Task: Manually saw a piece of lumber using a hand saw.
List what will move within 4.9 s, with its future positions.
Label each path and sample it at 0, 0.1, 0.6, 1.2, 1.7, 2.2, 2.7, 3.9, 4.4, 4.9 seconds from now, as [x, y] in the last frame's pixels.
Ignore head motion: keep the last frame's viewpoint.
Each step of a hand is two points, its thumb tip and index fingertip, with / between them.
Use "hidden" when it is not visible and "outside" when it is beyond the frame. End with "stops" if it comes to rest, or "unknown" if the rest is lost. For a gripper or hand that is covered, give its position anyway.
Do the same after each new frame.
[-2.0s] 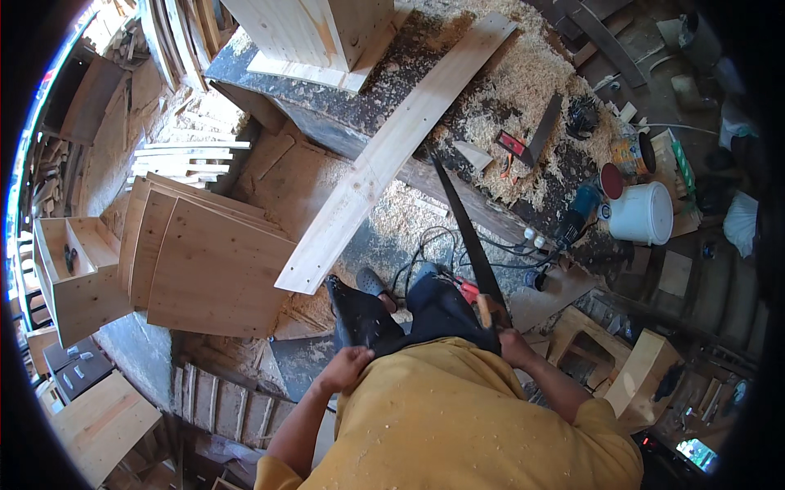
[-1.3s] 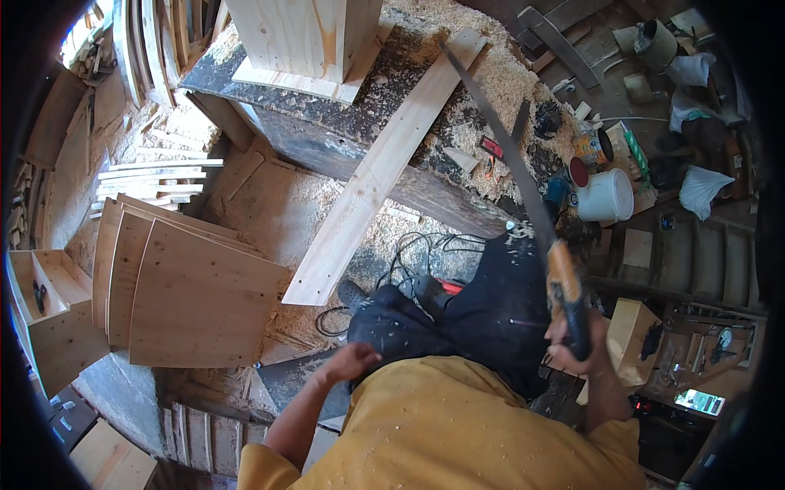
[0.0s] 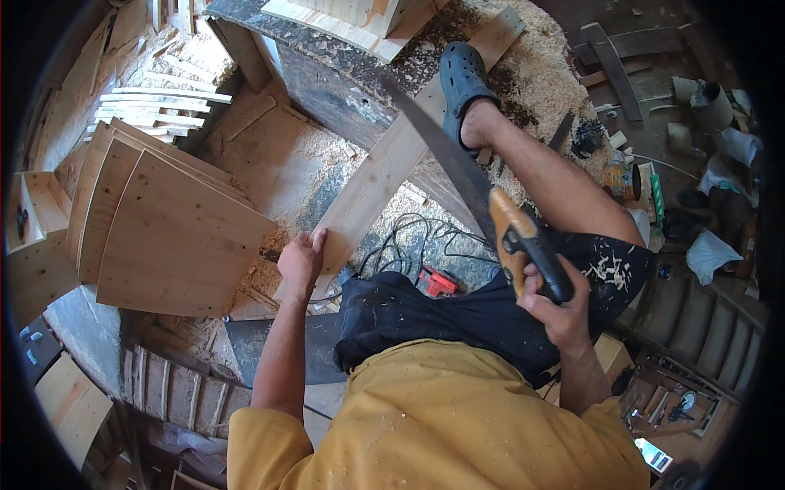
hand saw with orange and black handle: [478, 196] [459, 191] [445, 178] [449, 187] [448, 170] [440, 142] [419, 132] [421, 132] [419, 147] [411, 140]
long pale wooden plank: [399, 149] [394, 153] [390, 141] [391, 142] [399, 116] [389, 100] [390, 108] [391, 115] stops
left hand: [324, 232]/[310, 245] [332, 219]/[318, 223] [352, 158]/[342, 180] [363, 158]/[356, 186] [361, 149]/[355, 174] [345, 128]/[339, 153] [349, 127]/[342, 155] [359, 120]/[360, 134] [355, 126]/[359, 139] [351, 127]/[356, 135]
right hand: [529, 299]/[532, 277] [519, 288]/[524, 272] [509, 265]/[508, 224] [516, 275]/[514, 233] [528, 253]/[521, 216] [532, 221]/[520, 184] [513, 196]/[505, 163] [508, 213]/[507, 170] [502, 227]/[511, 186] [491, 216]/[501, 176]

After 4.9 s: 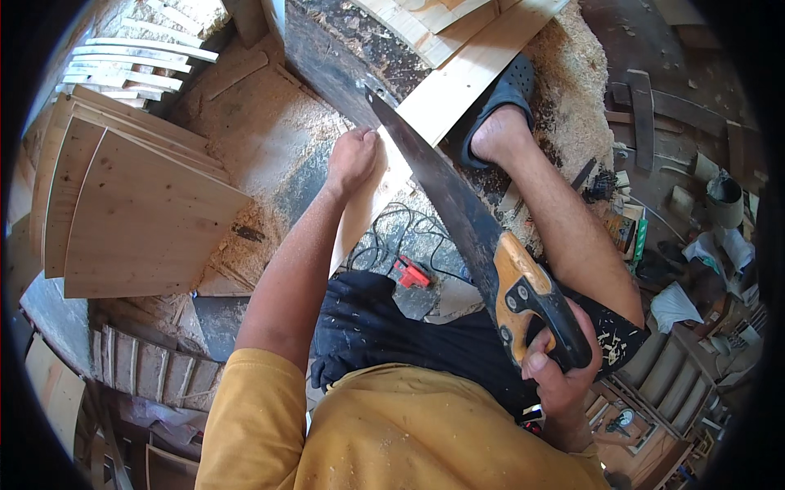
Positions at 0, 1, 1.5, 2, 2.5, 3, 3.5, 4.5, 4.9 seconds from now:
hand saw with orange and black handle: [467, 220] [464, 226] [455, 216] [464, 225] [468, 237] [474, 232] [475, 231] [467, 223] [464, 227]
long pale wooden plank: [417, 122] [412, 133] [411, 134] [414, 136] [418, 137] stops
left hand: [371, 134]/[373, 141] [374, 133]/[374, 143] [375, 134]/[375, 141] [377, 135]/[376, 143] [381, 136]/[379, 144] [385, 144]/[384, 152] [384, 143]/[383, 152] [381, 162]/[374, 182] [380, 159]/[375, 180]
right hand: [534, 355]/[549, 300] [523, 375]/[546, 305] [513, 370]/[534, 298] [518, 370]/[539, 304] [520, 379]/[543, 315] [538, 360]/[550, 305] [539, 352]/[550, 300] [517, 341]/[530, 289] [510, 344]/[524, 297]

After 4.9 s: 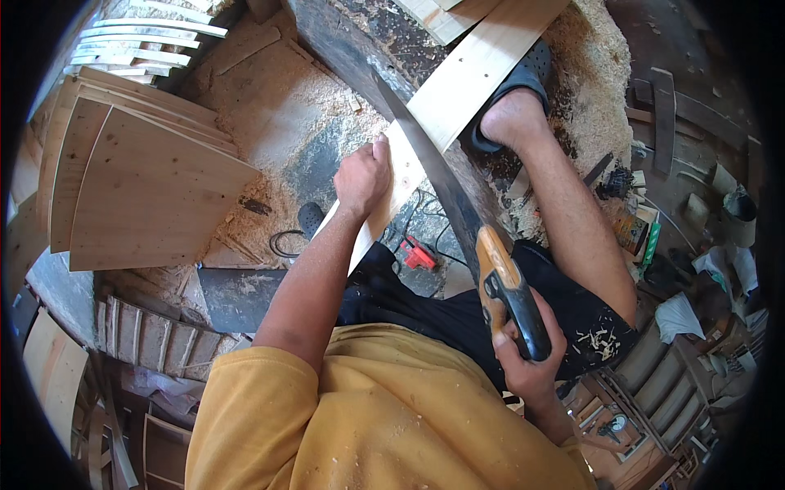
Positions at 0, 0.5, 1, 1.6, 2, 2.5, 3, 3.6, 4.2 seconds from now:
hand saw with orange and black handle: [462, 213] [470, 222] [481, 238] [472, 234] [457, 213] [463, 227] [460, 221] [470, 244] [465, 245]
right hand: [501, 341]/[520, 293] [522, 357]/[539, 307] [530, 372]/[547, 325] [517, 357]/[534, 310] [502, 335]/[518, 288] [502, 348]/[519, 303] [498, 343]/[516, 300] [506, 363]/[522, 319] [497, 357]/[515, 315]

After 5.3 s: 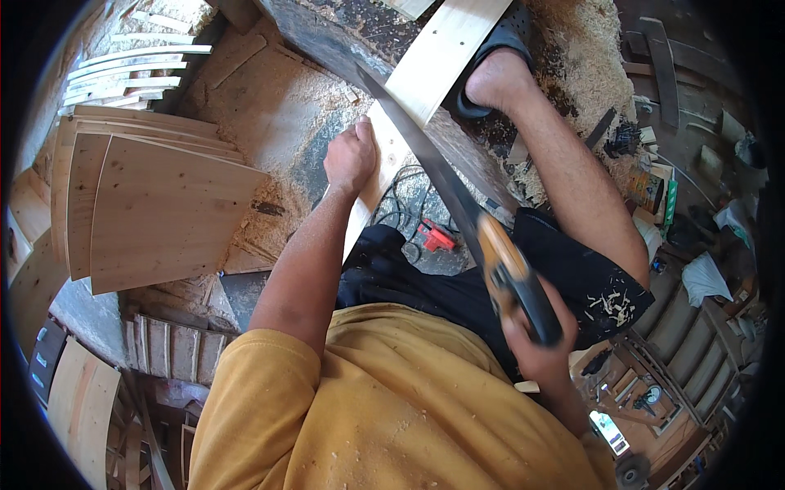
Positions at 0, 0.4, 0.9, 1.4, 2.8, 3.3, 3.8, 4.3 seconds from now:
hand saw with orange and black handle: [455, 196] [467, 218] [458, 211] [455, 204] [423, 140] [431, 142] [431, 150] [433, 152]
right hand: [505, 314]/[516, 270] [515, 336]/[529, 289] [511, 330]/[523, 285] [511, 324]/[522, 279] [465, 234]/[474, 200] [469, 244]/[478, 212] [472, 253]/[482, 214] [475, 255]/[484, 219]

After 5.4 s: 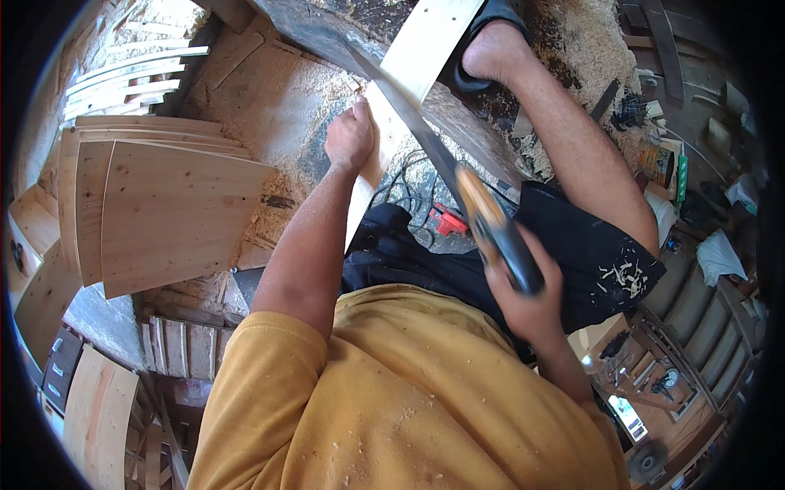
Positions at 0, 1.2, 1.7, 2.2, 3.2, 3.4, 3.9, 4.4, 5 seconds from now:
hand saw with orange and black handle: [444, 164] [452, 196] [458, 207] [435, 158] [411, 113] [406, 119] [397, 136] [391, 140] [420, 143]
long pale wooden plank: [402, 85] [388, 89] [391, 90] [399, 78] [395, 57] [387, 56] [371, 61] [371, 70] [384, 67]
left hand: [353, 101]/[354, 118] [349, 103]/[349, 121] [352, 104]/[353, 120] [361, 97]/[362, 116] [345, 79]/[344, 98] [335, 78]/[333, 97] [318, 81]/[315, 92] [323, 92]/[315, 105] [337, 104]/[329, 124]
right hand: [492, 274]/[500, 227] [504, 300]/[514, 254] [506, 309]/[517, 262] [488, 266]/[498, 220] [467, 199]/[467, 180] [462, 204]/[463, 191] [455, 213]/[462, 216] [453, 229]/[454, 221] [486, 218]/[485, 210]

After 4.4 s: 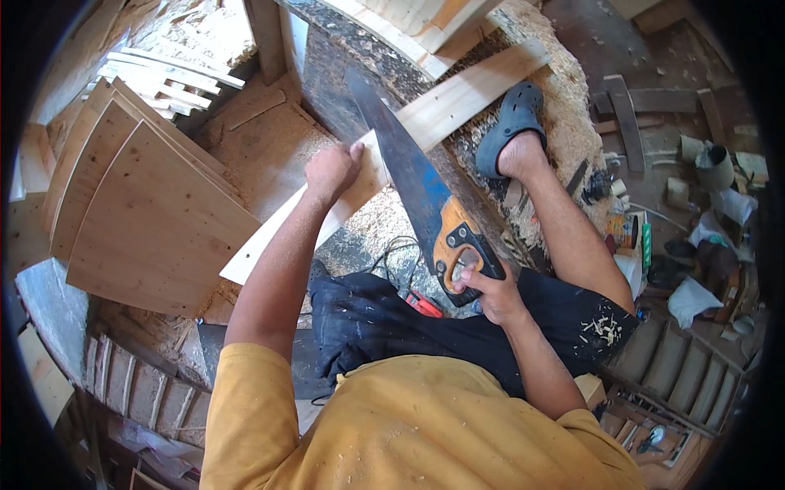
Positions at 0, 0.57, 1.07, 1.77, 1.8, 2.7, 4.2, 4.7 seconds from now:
hand saw with orange and black handle: [420, 187] [447, 189] [457, 196] [455, 198] [455, 202] [455, 209] [477, 239] [480, 239]
long pale wooden plank: [402, 135] [414, 134] [404, 150] [402, 146] [401, 146] [393, 148] [386, 153] [387, 153]
left hand: [359, 143]/[345, 155] [370, 155]/[355, 175] [381, 150]/[359, 171] [370, 153]/[351, 174] [370, 154]/[351, 176] [365, 152]/[349, 173] stops
right hand: [465, 271]/[465, 265] [496, 258]/[494, 253] [505, 263]/[506, 264] [496, 274]/[494, 264] [499, 281]/[496, 269] [510, 281]/[504, 265] [535, 306]/[527, 286] [538, 303]/[532, 286]

